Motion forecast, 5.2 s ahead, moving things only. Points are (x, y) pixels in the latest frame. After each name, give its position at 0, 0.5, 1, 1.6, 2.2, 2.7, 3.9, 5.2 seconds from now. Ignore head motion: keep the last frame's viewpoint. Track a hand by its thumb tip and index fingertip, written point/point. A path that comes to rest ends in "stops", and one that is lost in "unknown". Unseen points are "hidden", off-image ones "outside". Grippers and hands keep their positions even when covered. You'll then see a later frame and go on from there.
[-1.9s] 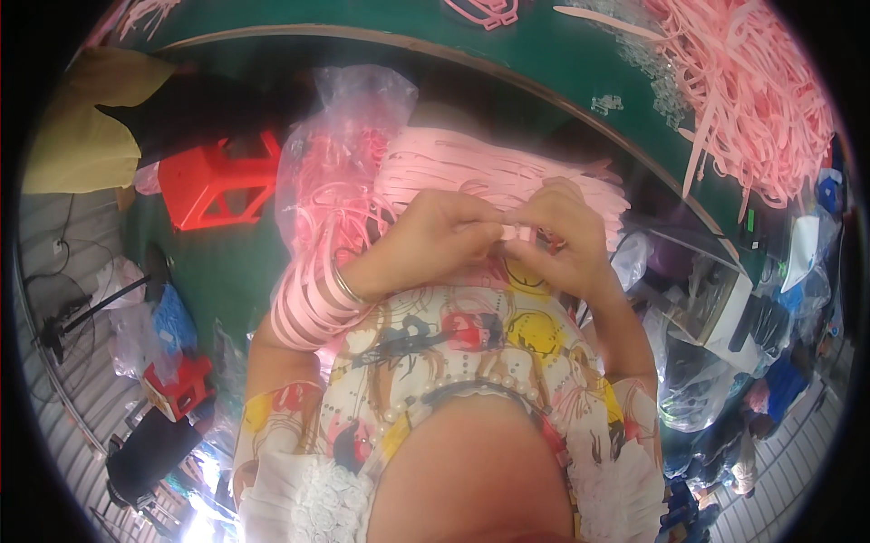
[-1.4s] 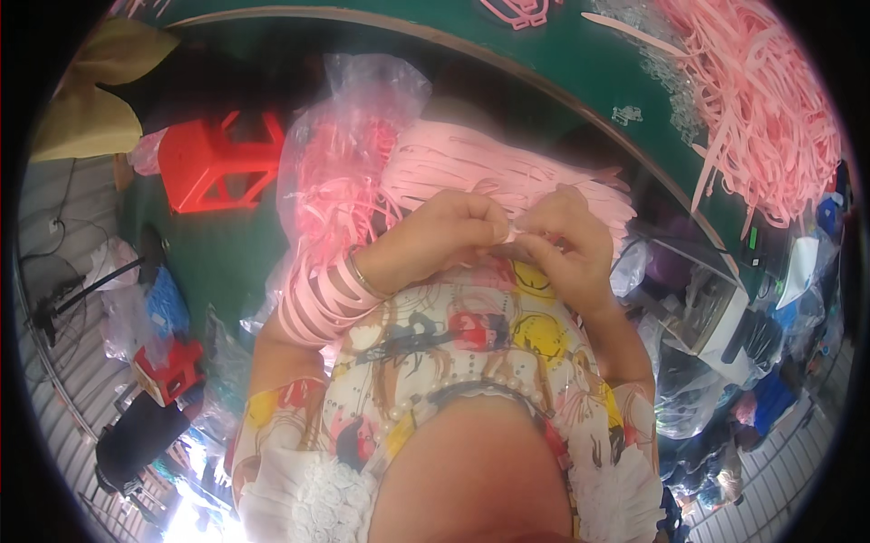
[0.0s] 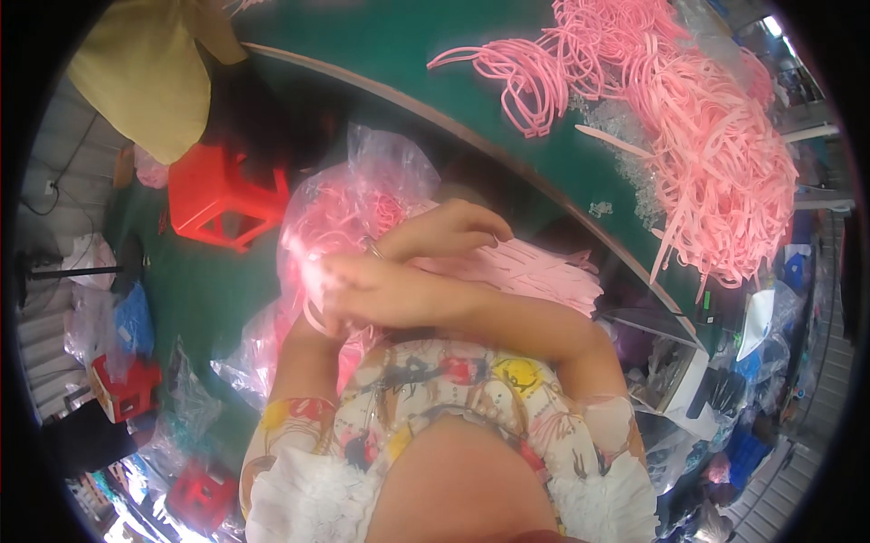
pink goggle frame: hidden (560, 62) (580, 85) (504, 269) (510, 279) (495, 299) (514, 296) (487, 301)
pink rubber strap: hidden hidden hidden hidden hidden (523, 296) (578, 313) (507, 285)
left hand: (487, 246)/(504, 233) (527, 338)/(539, 323) (524, 289)/(539, 273) (507, 263)/(515, 247) (495, 272)/(506, 263) (485, 293)/(495, 290) (518, 281)/(519, 282) (494, 280)/(493, 278)
right hand: (327, 301)/(320, 289) (561, 72)/(566, 70) (579, 82)/(576, 80) (501, 309)/(495, 289) (560, 265)/(562, 248) (542, 308)/(543, 299) (590, 328)/(574, 320) (510, 276)/(499, 275)

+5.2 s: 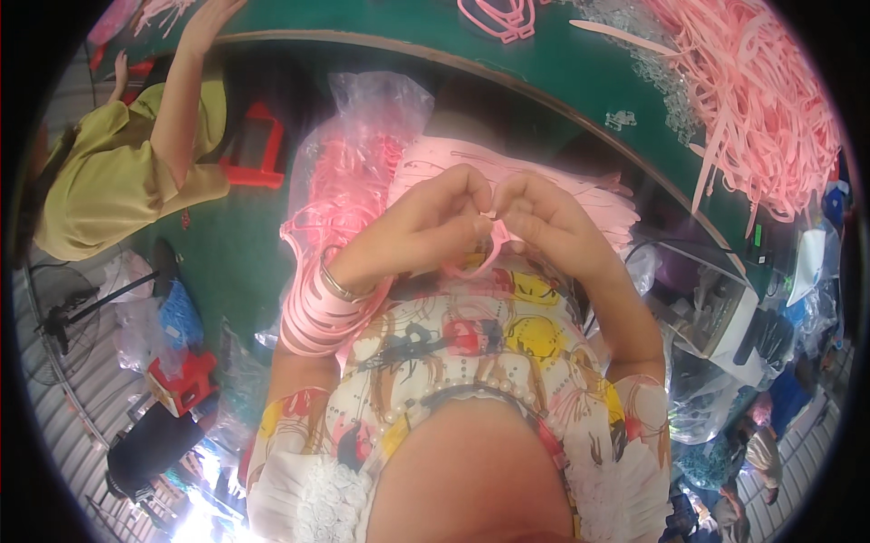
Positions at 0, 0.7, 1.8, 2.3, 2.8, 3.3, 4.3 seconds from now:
pink goggle frame: (478, 252) (491, 217) (433, 256) (441, 259) (442, 266) (445, 255) hidden
pink rubber strap: (503, 228) (509, 217) (491, 224) (490, 233) (492, 247) (499, 258) (515, 252)
clear plastic buckle: hidden hidden hidden hidden hidden (623, 104) (502, 226)
left hand: (484, 225)/(484, 221) (479, 208)/(484, 209) (453, 235)/(447, 245) (457, 246)/(446, 255) (461, 260)/(459, 267) (468, 271)/(469, 277) (483, 265)/(488, 262)
right hand: (507, 216)/(494, 216) (521, 217)/(524, 204) (525, 199)/(517, 206) (522, 216)/(512, 212) (546, 195)/(540, 183) (632, 107)/(632, 98) (508, 220)/(500, 213)

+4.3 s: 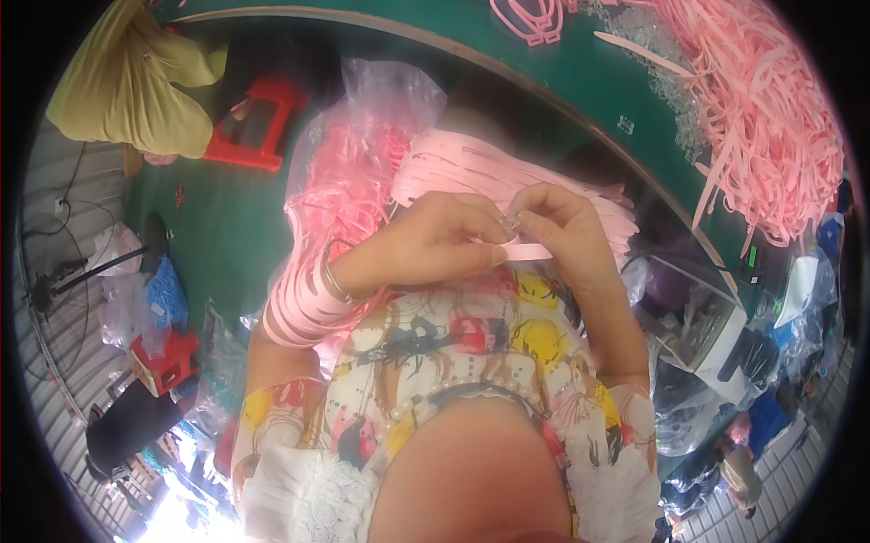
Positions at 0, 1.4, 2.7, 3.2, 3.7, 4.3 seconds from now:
pink rubber strap: (523, 251) (520, 265) (501, 258) (504, 251) (493, 236) (485, 222)
clear plastic buckle: (513, 224) (512, 249) (496, 242) (496, 236) (485, 239) (486, 233)
left hand: (491, 261)/(495, 259) (500, 273)/(505, 264) (474, 259)/(479, 267) (488, 245)/(496, 233) (470, 240)/(487, 224) (481, 231)/(482, 229)
right hand: (519, 219)/(511, 211) (536, 251)/(522, 234) (510, 247)/(503, 238) (508, 240)/(500, 236) (505, 239)/(501, 232) (500, 226)/(504, 221)

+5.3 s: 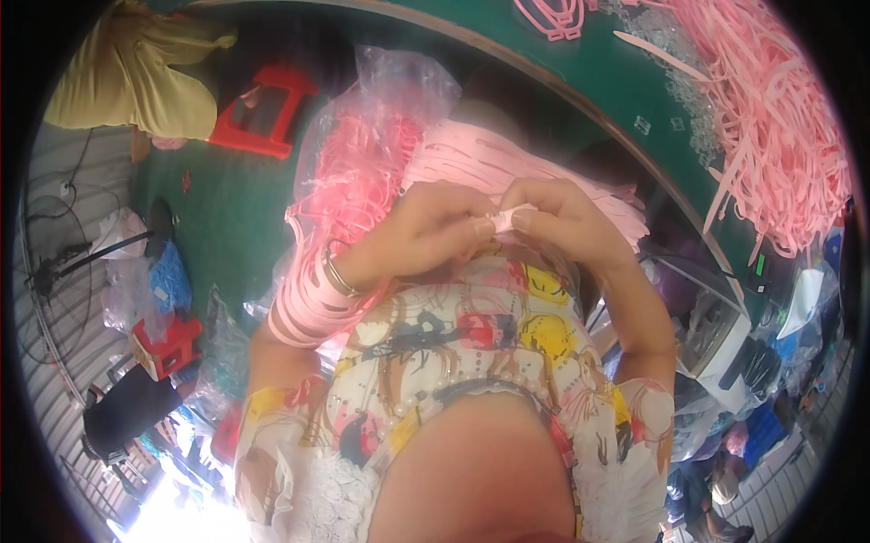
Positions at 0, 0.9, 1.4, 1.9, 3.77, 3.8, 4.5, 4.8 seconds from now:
pink goggle frame: hidden (468, 208) (509, 99) (724, 151) (553, 217) (556, 217) (589, 218) (593, 223)
pink rubber strap: (508, 219) (485, 197) (530, 202) (511, 158) (536, 193) (538, 192) (546, 184) (550, 209)
left hand: (488, 232)/(487, 236) (470, 192)/(475, 167) (478, 224)/(500, 224) (345, 126)/(352, 118) (534, 203)/(554, 175) (536, 204)/(555, 174) (515, 167)/(524, 177) (517, 205)/(512, 220)
right hand: (513, 221)/(512, 232) (486, 164)/(475, 194) (585, 121)/(553, 125) (730, 202)/(721, 156) (555, 257)/(562, 173) (558, 255)/(566, 171) (566, 225)/(574, 182) (567, 237)/(578, 206)

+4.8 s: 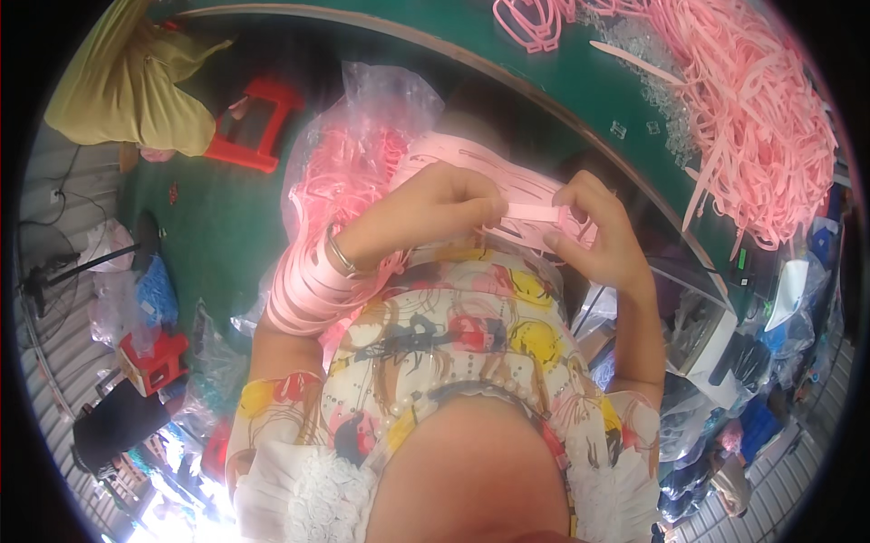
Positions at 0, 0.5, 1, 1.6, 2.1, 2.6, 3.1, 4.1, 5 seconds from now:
pink rubber strap: (531, 213) (554, 228) (569, 233) (558, 232) (542, 231) (542, 232) (545, 241) (550, 255) (544, 256)
clear plastic buckle: (618, 129) (618, 129) (618, 129) (618, 129) (615, 129) (601, 159) (581, 196) (567, 244) (551, 244)
left hand: (500, 209)/(495, 224) (530, 217)/(519, 226) (575, 195)/(559, 211) (571, 195)/(559, 210) (603, 129)/(615, 114) (592, 141)/(604, 128) (574, 208)/(576, 196) (535, 244)/(553, 236) (541, 261)/(539, 262)
right hand: (549, 240)/(558, 209) (576, 236)/(577, 240) (595, 249)/(594, 256) (579, 251)/(581, 256) (565, 251)/(569, 250) (564, 250)/(569, 251) (570, 255)/(575, 256) (566, 259)/(566, 259) (552, 246)/(554, 244)

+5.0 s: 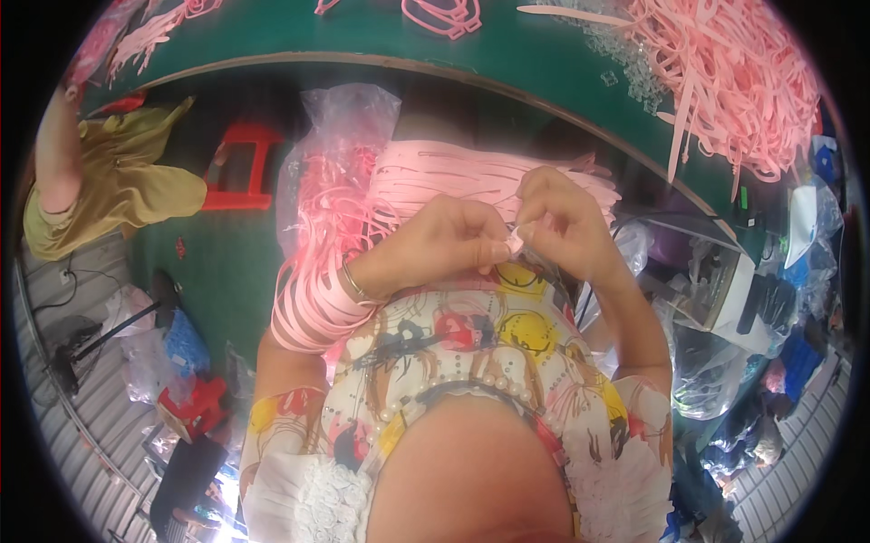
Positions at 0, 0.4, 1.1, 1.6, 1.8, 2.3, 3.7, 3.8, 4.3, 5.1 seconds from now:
pink rubber strap: (515, 243) (512, 230) (509, 230) (497, 211) (485, 230) (487, 225) hidden hidden hidden hidden
pink goggle frame: hidden hidden hidden hidden hidden hidden outside outside (478, 169) (448, 215)
left hand: (510, 250)/(510, 250) (501, 228)/(505, 239) (486, 228)/(485, 246) (486, 216)/(484, 220) (480, 225)/(485, 239) (471, 229)/(474, 214) (517, 262)/(528, 247) (516, 258)/(525, 244) (463, 168)/(473, 141) (442, 208)/(446, 199)
right hand: (523, 230)/(525, 228) (521, 232)/(529, 226) (499, 250)/(503, 217) (507, 216)/(508, 204) (497, 229)/(495, 221) (495, 227)/(487, 218) outside outside (475, 225)/(473, 215) (563, 179)/(558, 169)

